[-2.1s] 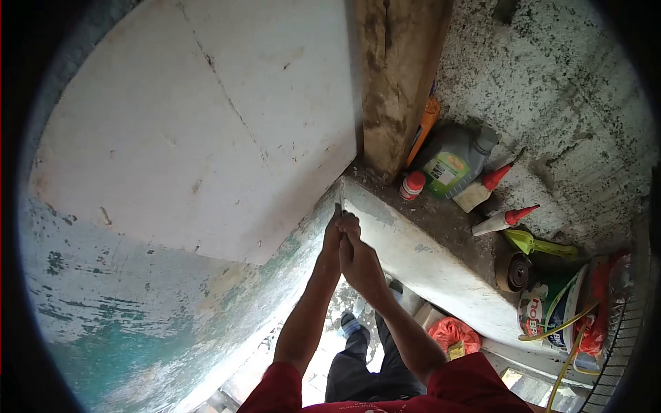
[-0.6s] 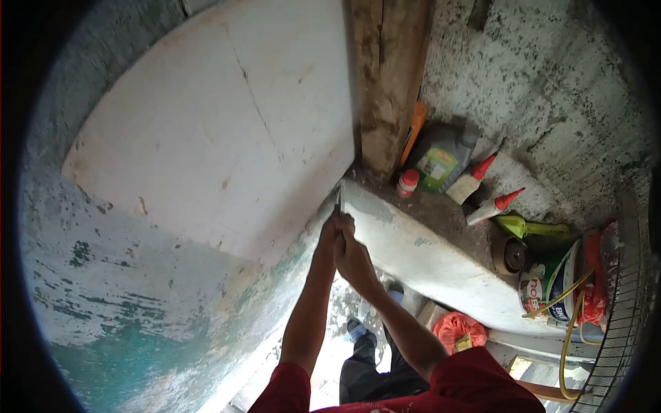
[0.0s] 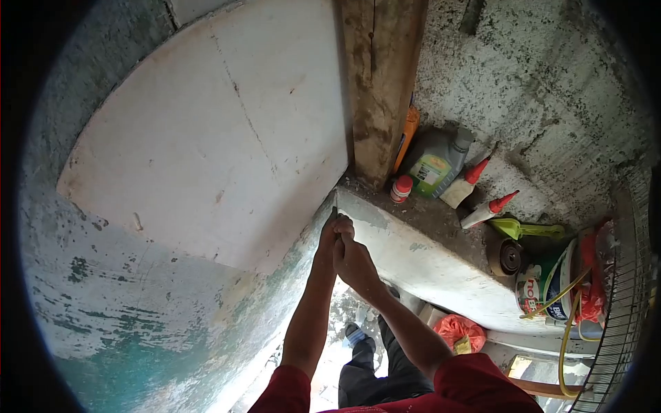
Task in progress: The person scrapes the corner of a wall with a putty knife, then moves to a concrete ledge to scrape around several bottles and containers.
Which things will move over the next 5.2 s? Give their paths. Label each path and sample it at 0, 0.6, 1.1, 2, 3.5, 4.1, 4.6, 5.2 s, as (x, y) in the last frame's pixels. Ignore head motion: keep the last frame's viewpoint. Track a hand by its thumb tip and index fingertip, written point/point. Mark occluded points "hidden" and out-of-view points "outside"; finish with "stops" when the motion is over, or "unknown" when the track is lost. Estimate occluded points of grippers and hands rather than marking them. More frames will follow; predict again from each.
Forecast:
metal putty knife: (335, 214) (336, 212) (342, 212) (345, 270) (360, 223) (363, 225) (369, 228) (375, 234)
left hand: (338, 214)/(334, 226) (337, 210)/(340, 222) (341, 211)/(343, 225) (344, 270)/(348, 278) (360, 226)/(357, 229) (362, 226)/(361, 231) (368, 232)/(363, 237) (377, 236)/(374, 243)
right hand: (341, 244)/(343, 237) (348, 246)/(348, 241) (352, 245)/(352, 238) (351, 290)/(349, 298) (353, 230)/(360, 232) (360, 232)/(363, 234) (361, 234)/(365, 238) (370, 241)/(371, 245)

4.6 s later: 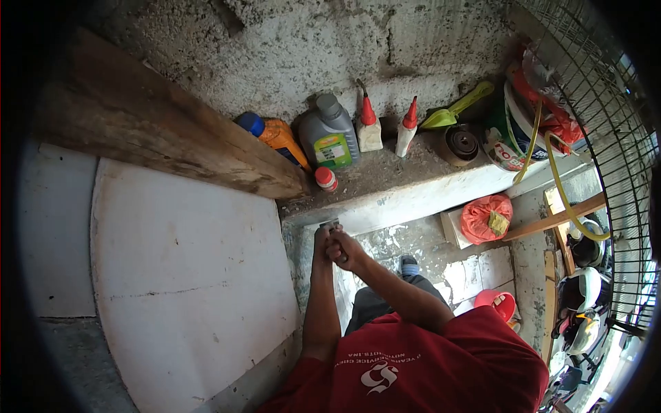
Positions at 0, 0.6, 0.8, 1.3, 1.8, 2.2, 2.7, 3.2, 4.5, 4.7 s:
metal putty knife: (333, 225) (341, 225) (341, 224) (336, 227) (335, 230) (335, 228) (326, 230) (325, 230) (313, 233) (312, 235)
left hand: (336, 227)/(336, 235) (345, 223)/(348, 230) (345, 223)/(350, 227) (341, 227)/(344, 232) (340, 229)/(342, 233) (339, 229)/(343, 233) (331, 231)/(333, 237) (329, 231)/(330, 236) (317, 230)/(323, 237) (315, 233)/(319, 239)
right hand: (331, 236)/(336, 237) (341, 235)/(345, 237) (344, 238)/(349, 240) (342, 230)/(346, 240) (343, 229)/(345, 239) (344, 233)/(351, 245) (336, 230)/(339, 238) (333, 233)/(338, 243) (323, 237)/(327, 247) (316, 240)/(321, 246)

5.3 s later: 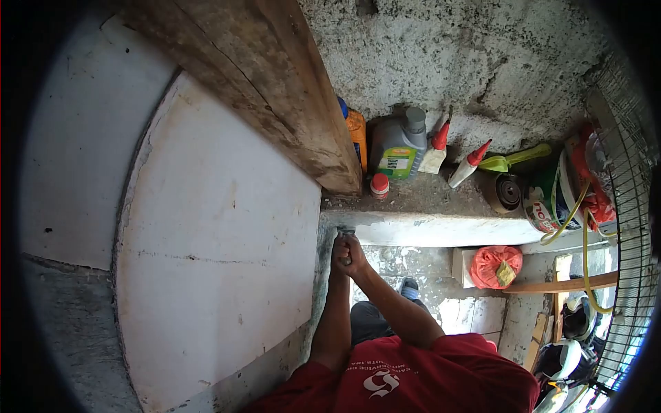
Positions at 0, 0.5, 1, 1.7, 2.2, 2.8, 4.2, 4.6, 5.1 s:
left hand: (342, 237)/(348, 238) (341, 241)/(347, 240) (340, 244)/(345, 244) (342, 241)/(345, 242) (347, 245)/(348, 247) (344, 233)/(353, 243) (352, 235)/(364, 241) (357, 236)/(358, 240) (360, 227)/(361, 231)
right hand: (344, 237)/(348, 241) (349, 241)/(352, 244) (348, 242)/(348, 249) (349, 240)/(353, 245) (351, 237)/(353, 242) (359, 239)/(361, 244) (362, 247)/(361, 253) (359, 265)/(355, 262) (331, 269)/(344, 250)

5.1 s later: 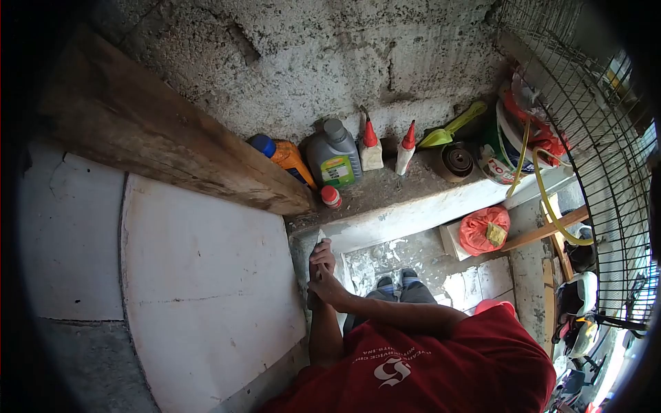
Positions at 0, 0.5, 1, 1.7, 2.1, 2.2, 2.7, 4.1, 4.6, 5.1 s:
metal putty knife: (320, 241) (321, 239) (325, 236) (370, 236) (397, 227) (397, 226) (397, 221) (389, 227) (395, 228) (397, 227)
left hand: (324, 239)/(326, 242) (323, 238)/(325, 240) (330, 231)/(334, 235) (364, 234)/(378, 233) (389, 220)/(397, 222) (392, 218)/(399, 222) (399, 217)/(401, 220) (390, 224)/(391, 227) (391, 224)/(395, 228) (390, 224)/(397, 228)
right hand: (310, 284)/(317, 263) (305, 281)/(315, 271) (313, 274)/(322, 271) (393, 262)/(389, 253) (423, 252)/(418, 241) (425, 248)/(421, 238) (432, 239)/(427, 229) (415, 241)/(415, 237) (420, 243)/(417, 237) (418, 245)/(415, 238)

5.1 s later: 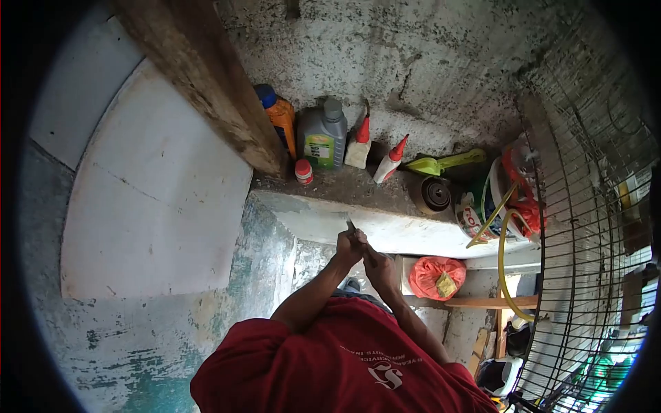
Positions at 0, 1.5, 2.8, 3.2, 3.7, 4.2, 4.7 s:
metal putty knife: (352, 228) (339, 221) (346, 224) (331, 222) (339, 225) (315, 221) (327, 222)
left hand: (348, 224)/(352, 230) (346, 222)/(348, 226) (344, 220)/(349, 230) (333, 218)/(338, 225) (339, 221)/(345, 229) (319, 219)/(323, 224) (328, 222)/(331, 227)
right hand: (363, 253)/(364, 245) (366, 246)/(364, 236) (362, 250)/(363, 245) (352, 244)/(353, 237) (356, 245)/(356, 237) (335, 238)/(336, 234) (343, 243)/(342, 238)

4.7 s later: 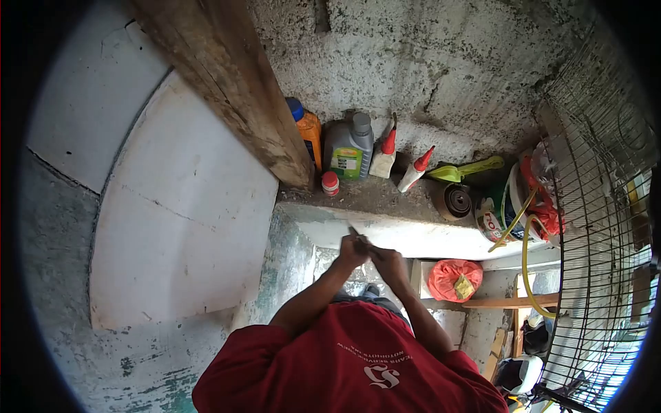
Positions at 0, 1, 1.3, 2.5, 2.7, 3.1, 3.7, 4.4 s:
metal putty knife: (354, 232) (334, 223) (333, 223) (326, 223) (328, 224) stops
left hand: (354, 231)/(357, 236) (336, 224)/(336, 228) (335, 225)/(335, 228) (329, 226)/(329, 229) (330, 227)/(330, 230) (332, 226)/(331, 230) (338, 225)/(338, 230) (330, 228)/(335, 233)
right hand: (372, 252)/(370, 248) (325, 240)/(321, 242) (324, 234)/(320, 237) (323, 239)/(316, 239) (325, 240)/(317, 239) (326, 237)/(321, 242) (330, 240)/(327, 245) (328, 237)/(323, 239)

